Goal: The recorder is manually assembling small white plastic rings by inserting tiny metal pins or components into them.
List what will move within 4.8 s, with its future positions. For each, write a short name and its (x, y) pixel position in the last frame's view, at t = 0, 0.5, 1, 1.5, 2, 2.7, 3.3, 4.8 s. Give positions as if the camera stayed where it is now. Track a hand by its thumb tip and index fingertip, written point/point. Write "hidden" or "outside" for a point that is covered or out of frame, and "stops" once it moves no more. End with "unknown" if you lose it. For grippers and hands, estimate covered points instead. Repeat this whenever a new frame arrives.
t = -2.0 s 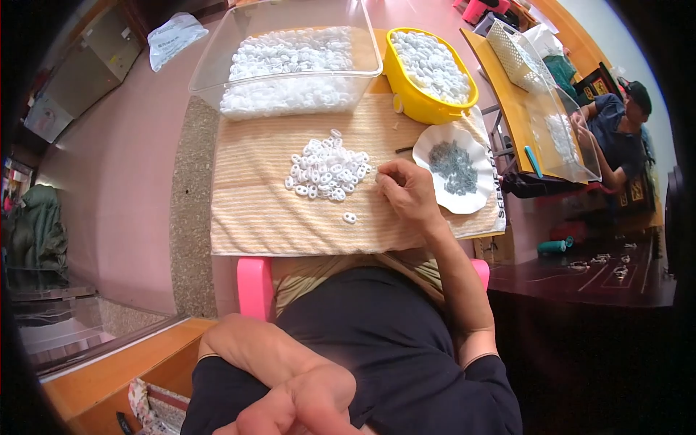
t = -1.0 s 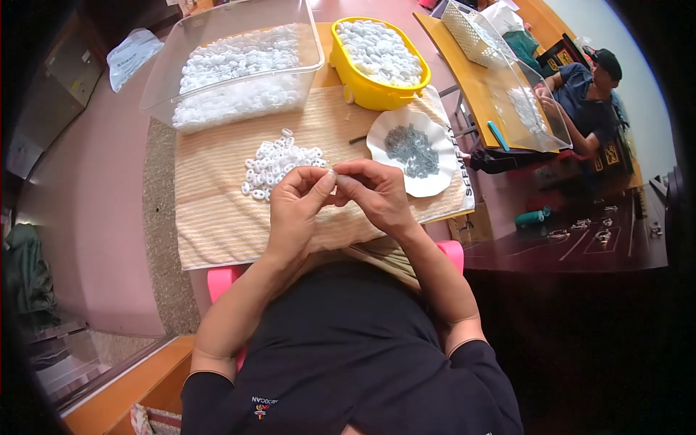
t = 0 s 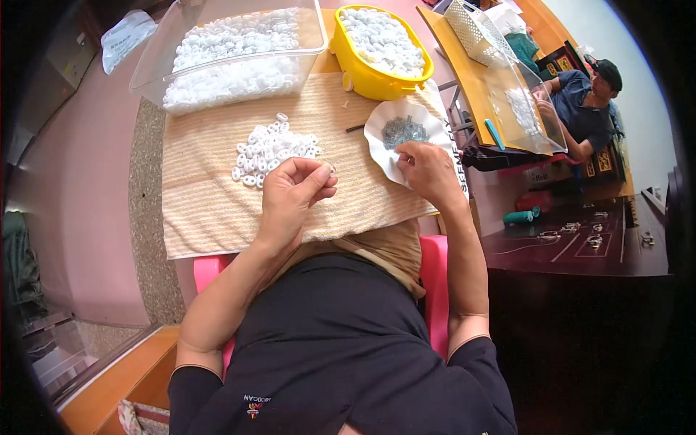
small white plastic ring base: (332, 169) (332, 171) (333, 171) (334, 172) (335, 173) (337, 175) (342, 177) (347, 184)
tiny gray metal component: hidden hidden hidden hidden hidden hidden (360, 167) (348, 178)
right hand: (404, 160)/(402, 149) (415, 163)/(412, 154) (409, 162)/(408, 156) (410, 161)/(411, 159) (410, 161)/(411, 158) (411, 162)/(407, 153) (364, 172)/(362, 168) (356, 181)/(350, 180)

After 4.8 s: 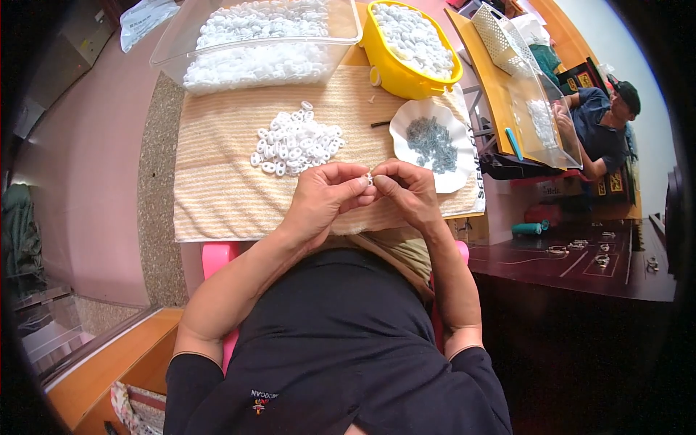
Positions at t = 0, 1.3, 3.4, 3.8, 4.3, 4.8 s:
small white plastic ring base: (369, 179) (366, 184) (371, 180) (357, 162) (327, 133) (327, 138)
right hand: (378, 178)/(372, 176) (373, 178)/(368, 184) (381, 175)/(375, 178) (384, 171)/(377, 176) (349, 196)/(348, 187) (328, 207)/(330, 200)

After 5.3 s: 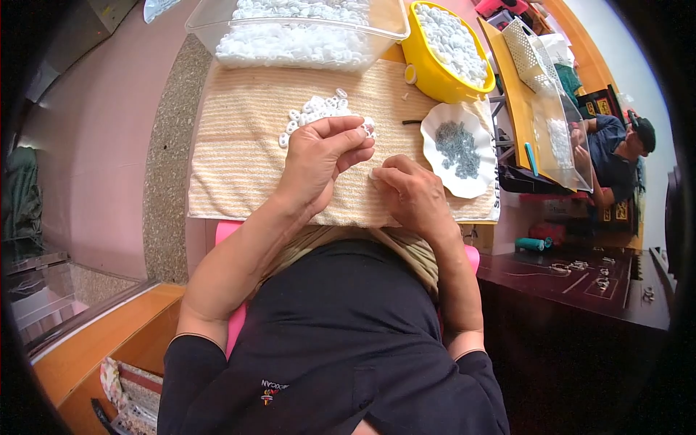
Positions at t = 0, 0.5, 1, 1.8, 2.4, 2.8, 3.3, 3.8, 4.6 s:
small white plastic ring base: (365, 130) (367, 133) (370, 135) (375, 141) (377, 148) (380, 153) (384, 159) (386, 163) hidden
white oval two-hole plastic cap: (366, 180) (374, 177) (371, 182) (382, 172) (391, 165) stops
left hand: (362, 131)/(364, 124) (364, 133)/(366, 127) (366, 136)/(369, 129) (370, 141)/(370, 136) (373, 147)/(375, 143) (377, 153)/(380, 148) (381, 159)/(382, 154) (382, 161)/(384, 157) unknown
right hand: (386, 184)/(382, 175) (384, 182)/(383, 172) (381, 188)/(378, 179) (391, 187)/(384, 180) (391, 172)/(391, 158) (395, 168)/(393, 152) stops

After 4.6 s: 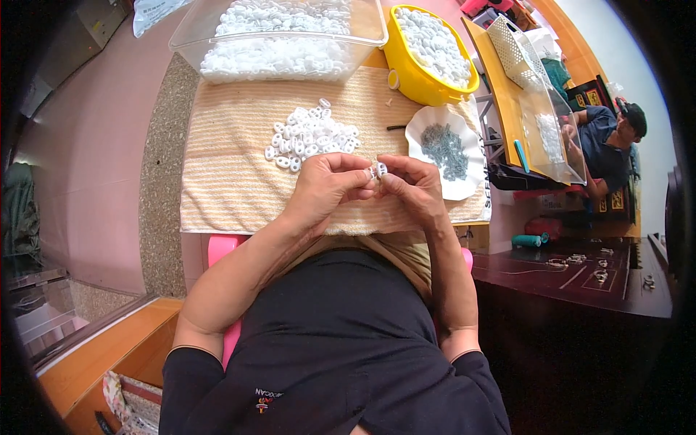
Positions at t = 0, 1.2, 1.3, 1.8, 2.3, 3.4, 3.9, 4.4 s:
small white plastic ring base: hidden (375, 178) (375, 178) (379, 178) (383, 178) (388, 186) (393, 180) (461, 67)
white oval two-hole plastic cap: (381, 170) (378, 176) (378, 177) (381, 177) (385, 177) (389, 185) (393, 179) (461, 67)
right hand: (384, 177)/(379, 158) (382, 183)/(376, 167) (382, 183)/(376, 168) (385, 183)/(378, 167) (390, 183)/(383, 166) (389, 194)/(384, 176) (387, 188)/(388, 180) (460, 67)/(462, 64)

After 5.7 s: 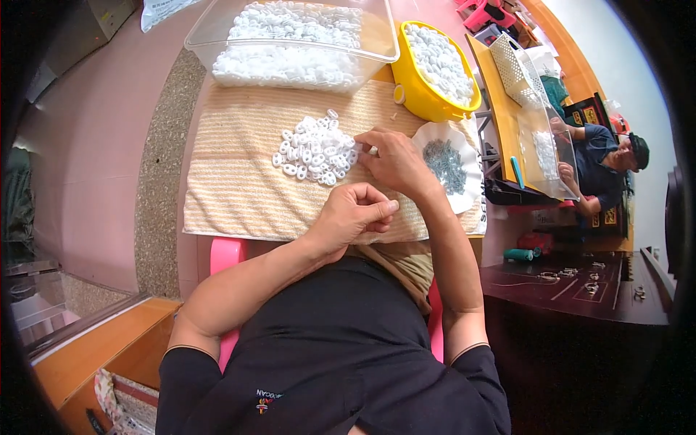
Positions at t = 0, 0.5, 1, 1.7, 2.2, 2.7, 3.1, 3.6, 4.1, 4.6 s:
small white plastic ring base: (359, 147) (371, 148) (378, 175) (381, 188) (383, 191) stops
tiny gray metal component: hidden hidden hidden hidden hidden hidden hidden (434, 173) (396, 185) (388, 190)
right hand: (365, 157)/(362, 141) (377, 156)/(378, 146) (382, 181)/(377, 175) (391, 199)/(391, 187) (447, 181)/(448, 171) (446, 177)/(443, 172) (442, 179)/(442, 175) (443, 182)/(440, 173) (403, 192)/(399, 186) (394, 194)/(391, 192)

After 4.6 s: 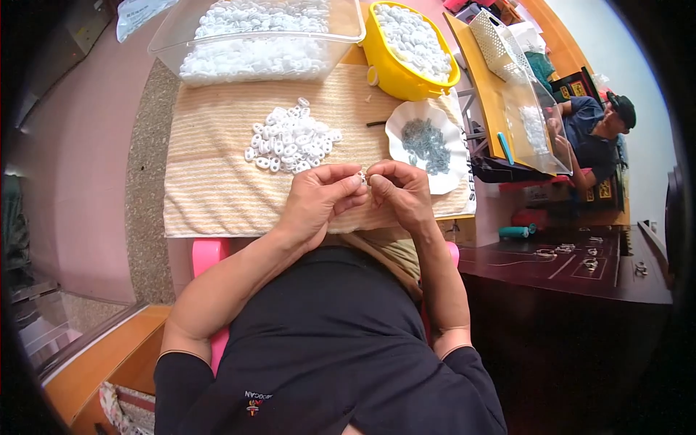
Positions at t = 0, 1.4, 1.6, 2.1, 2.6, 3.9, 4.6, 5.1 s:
small white plastic ring base: (362, 177) (360, 181) (359, 181) (361, 179) (362, 178) (370, 184) (365, 176) (348, 165)
white oval two-hole plastic cap: hidden hidden hidden hidden hidden (332, 147) (338, 151) (356, 156)
left hand: (355, 177)/(359, 171) (357, 180)/(360, 174) (357, 180)/(360, 174) (359, 179)/(362, 173) (356, 178)/(359, 172) (365, 185)/(370, 176) (359, 179)/(362, 170) (346, 166)/(348, 159)
right hand: (373, 179)/(369, 177) (369, 177)/(363, 178) (368, 177)/(361, 179) (371, 176)/(361, 176) (373, 176)/(365, 173) (335, 156)/(338, 142) (345, 170)/(343, 150) (362, 160)/(361, 150)

